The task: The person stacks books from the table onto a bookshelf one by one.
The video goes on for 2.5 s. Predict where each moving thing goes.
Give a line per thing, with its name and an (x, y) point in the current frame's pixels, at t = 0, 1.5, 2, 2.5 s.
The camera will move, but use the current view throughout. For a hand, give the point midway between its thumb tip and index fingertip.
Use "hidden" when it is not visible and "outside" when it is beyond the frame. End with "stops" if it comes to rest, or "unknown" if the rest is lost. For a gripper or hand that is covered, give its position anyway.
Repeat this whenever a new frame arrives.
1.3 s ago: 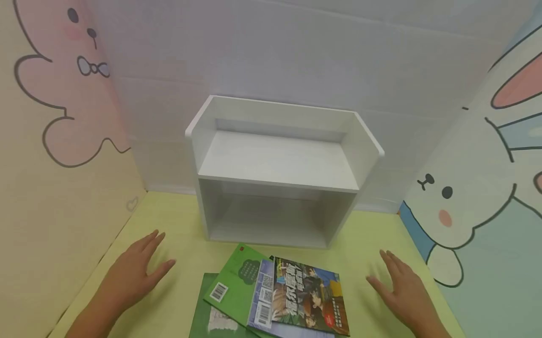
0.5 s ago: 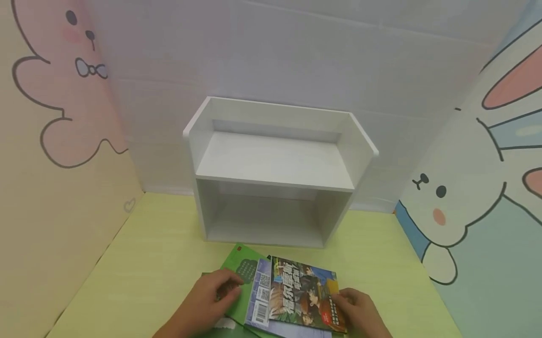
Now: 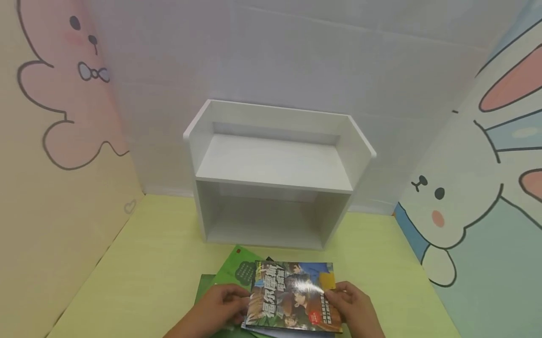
colorful comic-cover book: (293, 296) (271, 266) (273, 236) (277, 193)
left hand: (249, 301) (223, 266) (220, 233) (227, 191)
right hand: (326, 291) (315, 270) (322, 243) (323, 202)

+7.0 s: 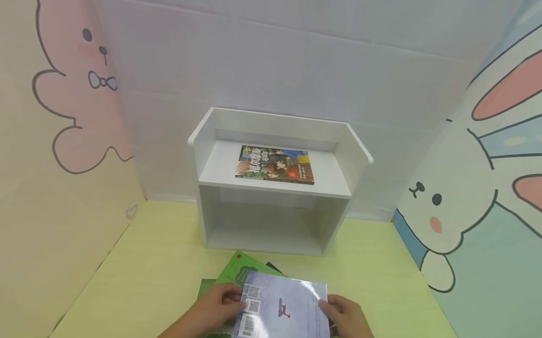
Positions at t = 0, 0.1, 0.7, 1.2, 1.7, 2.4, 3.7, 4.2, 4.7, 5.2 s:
lavender book: (284, 310) (280, 311) (271, 304) (270, 276) (271, 242) (271, 212) (268, 220) (266, 225) stops
left hand: (244, 299) (240, 301) (229, 297) (230, 271) (230, 238) (235, 209) (238, 220) (237, 229) stops
right hand: (318, 303) (315, 304) (306, 294) (307, 273) (308, 243) (306, 212) (296, 221) (290, 225) (288, 228) (288, 230)

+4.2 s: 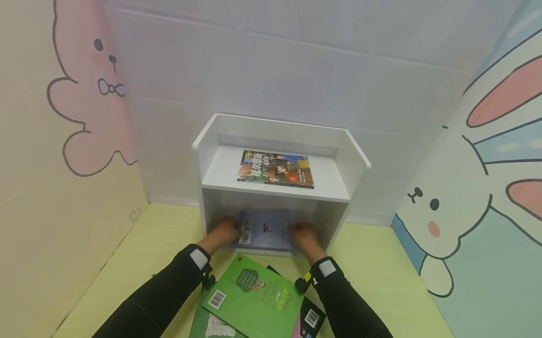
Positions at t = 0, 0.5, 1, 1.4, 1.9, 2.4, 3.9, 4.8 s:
bright green book: (257, 298) (257, 298) (257, 298) (257, 298) (258, 296) (263, 300) (271, 277) (272, 230)
left hand: (238, 232) (239, 233) (238, 234) (235, 246) (214, 281) (220, 299) (225, 283) (232, 232)
right hand: (291, 229) (288, 231) (288, 234) (295, 244) (305, 285) (296, 314) (308, 275) (307, 231)

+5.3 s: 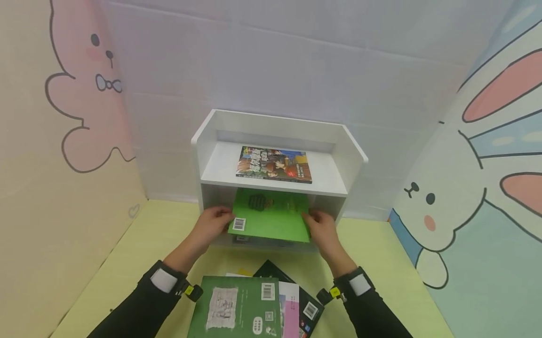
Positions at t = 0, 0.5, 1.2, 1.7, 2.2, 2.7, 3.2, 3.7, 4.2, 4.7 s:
dark green book with sketch: (236, 309) (236, 309) (236, 309) (236, 309) (236, 309) (236, 309) (236, 309) (244, 288) (242, 288) (247, 286)
left hand: (233, 214) (235, 209) (234, 216) (234, 228) (233, 230) (233, 231) (229, 242) (204, 294) (206, 307) (212, 302)
right hand: (305, 213) (302, 207) (295, 214) (293, 221) (290, 224) (292, 224) (294, 236) (286, 290) (275, 302) (283, 305)

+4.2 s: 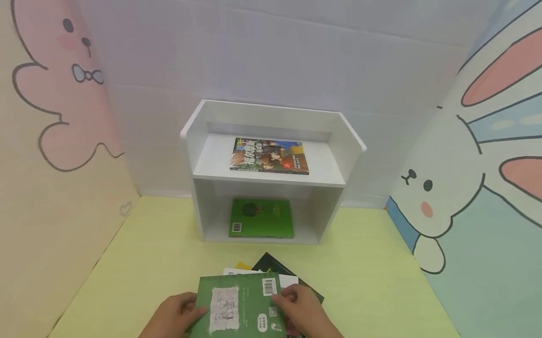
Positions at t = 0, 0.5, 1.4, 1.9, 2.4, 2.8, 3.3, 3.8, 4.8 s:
dark green book with sketch: (239, 306) (247, 303) (264, 272) (266, 238) (268, 212) (267, 201) (265, 196) (264, 203) (262, 216)
left hand: (204, 304) (210, 300) (221, 270) (223, 239) (230, 212) (231, 201) (230, 195) (233, 203) (233, 220)
right hand: (275, 296) (283, 299) (302, 270) (304, 237) (305, 213) (302, 201) (298, 195) (295, 203) (289, 217)

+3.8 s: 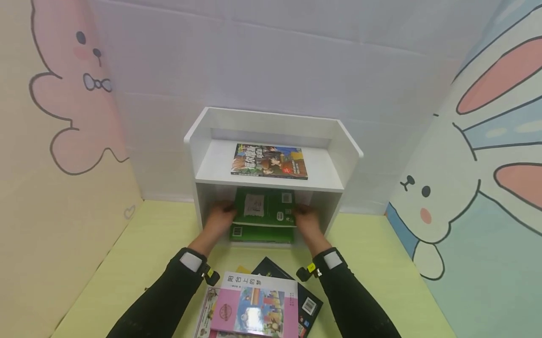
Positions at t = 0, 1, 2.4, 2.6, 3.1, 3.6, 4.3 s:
dark green book with sketch: (264, 207) (262, 219) (261, 219) (261, 219) (261, 219) (261, 219) hidden
pink and white illustrated book: (256, 305) (256, 305) (257, 300) (255, 296) (256, 292) (255, 269) (258, 227)
left hand: (234, 206) (234, 223) (223, 299) (222, 296) (219, 294) (218, 268) (218, 223)
right hand: (294, 207) (289, 221) (289, 297) (290, 295) (295, 290) (300, 268) (308, 225)

